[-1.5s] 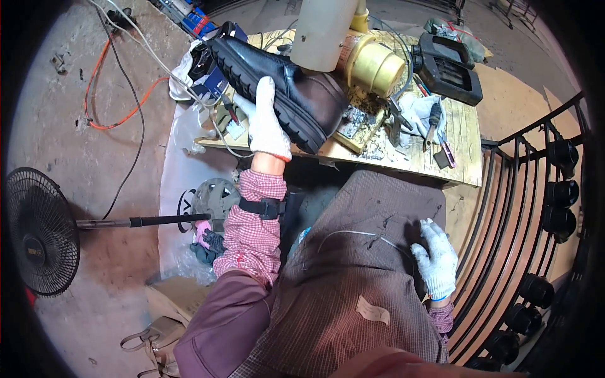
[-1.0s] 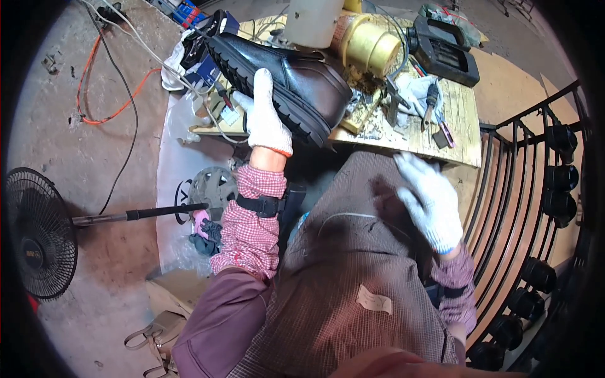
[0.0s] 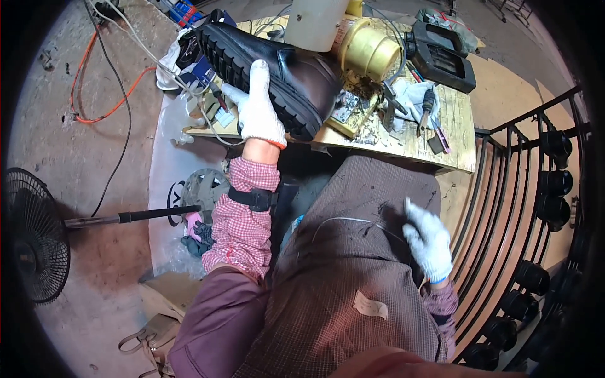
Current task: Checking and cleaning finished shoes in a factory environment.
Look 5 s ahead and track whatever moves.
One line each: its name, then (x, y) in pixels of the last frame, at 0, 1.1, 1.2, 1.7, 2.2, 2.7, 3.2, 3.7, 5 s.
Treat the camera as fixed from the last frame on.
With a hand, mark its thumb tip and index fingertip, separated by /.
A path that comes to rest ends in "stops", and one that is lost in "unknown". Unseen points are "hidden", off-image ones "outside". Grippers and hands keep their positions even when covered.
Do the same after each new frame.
black leather shoe: (274, 80) (292, 135) (295, 124) (290, 136) (494, 222) (545, 244) stops
black leather shoe: (553, 211) (553, 211) (553, 211) (553, 211) (553, 211) (554, 204) (525, 200) (333, 156) (272, 62)
left hand: (259, 62)/(228, 82) (293, 125)/(313, 116) (296, 117)/(315, 106) (263, 127)/(309, 116) (404, 162)/(409, 149) (354, 141)/(359, 144) (383, 180)/(393, 170) (278, 147)/(325, 134) (242, 47)/(240, 55)
right hand: (407, 228)/(408, 203) (408, 247)/(411, 228) (413, 245)/(415, 225) (403, 227)/(420, 191) (453, 281)/(480, 259) (554, 209)/(567, 209) (528, 195)/(529, 203) (384, 253)/(389, 216) (415, 216)/(418, 193)

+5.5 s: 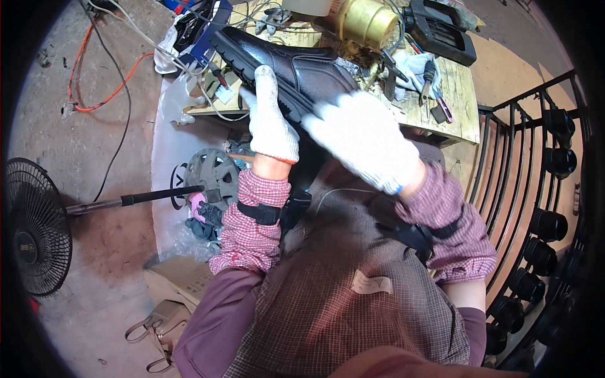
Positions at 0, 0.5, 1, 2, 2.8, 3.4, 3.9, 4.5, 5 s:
black leather shoe: (288, 77) (283, 102) (289, 83) (553, 189) (555, 199) stops
black leather shoe: (560, 162) (560, 162) (560, 162) (560, 162) (528, 152) (307, 108) (292, 74) (293, 96) (268, 47)
left hand: (261, 72)/(260, 72) (230, 98)/(264, 77) (283, 78)/(303, 64) (382, 126)/(386, 127) (403, 154)/(409, 144) (262, 100)/(299, 88) (276, 69)/(310, 61) (248, 94)/(284, 74) (249, 28)/(219, 52)
right hand: (338, 147)/(319, 127) (409, 214)/(410, 199) (416, 216)/(417, 200) (549, 189)/(553, 199) (538, 151)/(537, 153) (418, 201)/(429, 163) (428, 210)/(432, 184) (426, 211)/(429, 186) (427, 198)/(428, 172)

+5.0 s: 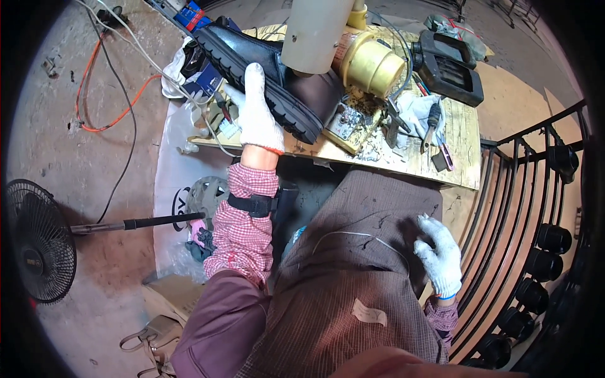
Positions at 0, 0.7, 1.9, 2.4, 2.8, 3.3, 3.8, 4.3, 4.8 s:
black leather shoe: (274, 83) (276, 128) (260, 127) (300, 183) (327, 179) (488, 191) (551, 195) (560, 201) (560, 201)
black leather shoe: (562, 162) (562, 162) (562, 162) (562, 162) (562, 162) (562, 162) (562, 162) (547, 154) (389, 186)
left hand: (254, 66)/(225, 85) (271, 133)/(228, 125) (235, 120)/(225, 122) (307, 168)/(333, 165) (300, 172)/(326, 175) (423, 182)/(435, 172) (376, 177)/(380, 178) (398, 168)/(404, 167) (333, 167)/(376, 161)
right hand: (420, 246)/(423, 220) (346, 220)/(343, 212) (390, 250)/(384, 246) (407, 264)/(411, 246) (388, 271)/(380, 248) (462, 270)/(477, 261) (558, 181)/(569, 180) (539, 143)/(543, 146) (409, 286)/(417, 257)

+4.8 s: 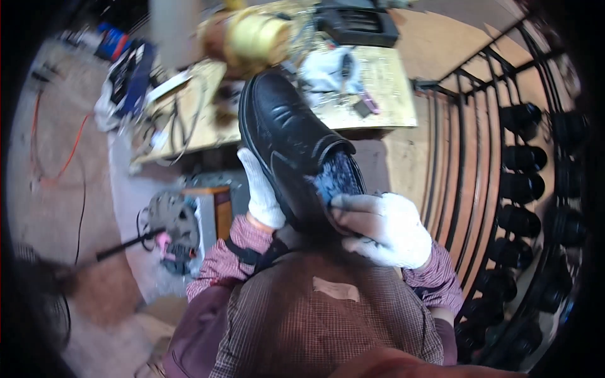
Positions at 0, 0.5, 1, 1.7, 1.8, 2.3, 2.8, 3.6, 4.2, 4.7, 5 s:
black leather shoe: (298, 151) (197, 111) (181, 113) (177, 93) (185, 103) (181, 113) (186, 101) (199, 136) (204, 145) (264, 171) (405, 131)
left hand: (237, 152)/(286, 132) (147, 124)/(175, 101) (134, 122)/(156, 102) (140, 91)/(151, 84) (143, 99)/(156, 89) (144, 112)/(142, 128) (148, 92)/(154, 108) (148, 156)/(172, 123) (186, 146)/(205, 120) (207, 168)/(252, 139) (323, 134)/(336, 122)
right hand: (346, 246)/(342, 213) (343, 222)/(347, 191) (347, 214)/(345, 185) (331, 188)/(320, 160) (308, 169)/(288, 144) (316, 214)/(314, 211) (333, 185)/(318, 158) (355, 222)/(352, 207) (327, 211)/(327, 175) (313, 258)/(286, 224) (408, 196)/(420, 166)

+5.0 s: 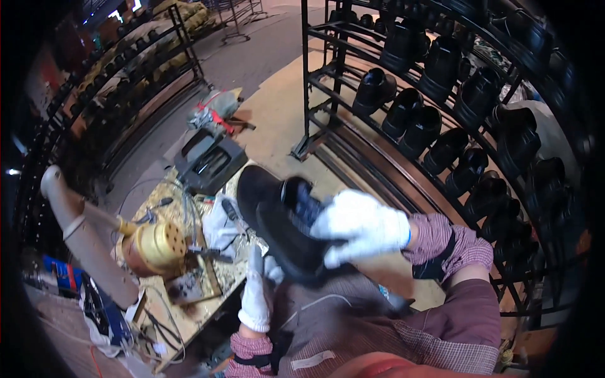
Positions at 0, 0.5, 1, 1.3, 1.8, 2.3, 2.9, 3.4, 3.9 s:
black leather shoe: (288, 225) (350, 75) stops
black leather shoe: (402, 45) (402, 45) (403, 49) (257, 305) (177, 318) (155, 317) (131, 311) (158, 330) (155, 346)
left hand: (248, 270)/(256, 249) (247, 281)/(254, 270) (264, 285)/(270, 261) (217, 318)/(249, 280) (157, 340)/(163, 310) (139, 331)/(145, 306) (116, 308)/(119, 308) (138, 326)/(140, 315) (146, 353)/(144, 330)
right hand: (329, 261)/(318, 236) (347, 85)/(351, 68) (381, 49)/(394, 46) (314, 326)/(295, 308) (317, 303)/(304, 274) (322, 285)/(306, 267) (317, 280)/(297, 265) (213, 324)/(187, 326) (320, 295)/(313, 292)

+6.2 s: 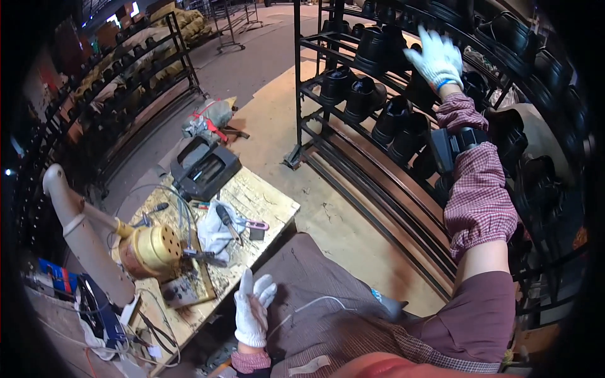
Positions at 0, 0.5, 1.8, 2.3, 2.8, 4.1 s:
black leather shoe: (423, 85) (235, 322) (160, 315) (206, 345) (236, 335) (243, 344)
small black brush: (227, 222) (227, 222) (227, 222) (224, 217) (222, 212) (243, 303)
left hand: (235, 291)/(248, 271) (209, 328)/(233, 293) (150, 313)/(159, 287) (172, 283)/(178, 261) (238, 224)/(266, 205) (236, 336)/(262, 323)
right hand: (410, 52)/(422, 30) (306, 354)/(283, 329) (306, 308)/(299, 286) (267, 236)/(255, 225) (231, 220)/(232, 204) (274, 318)/(284, 311)

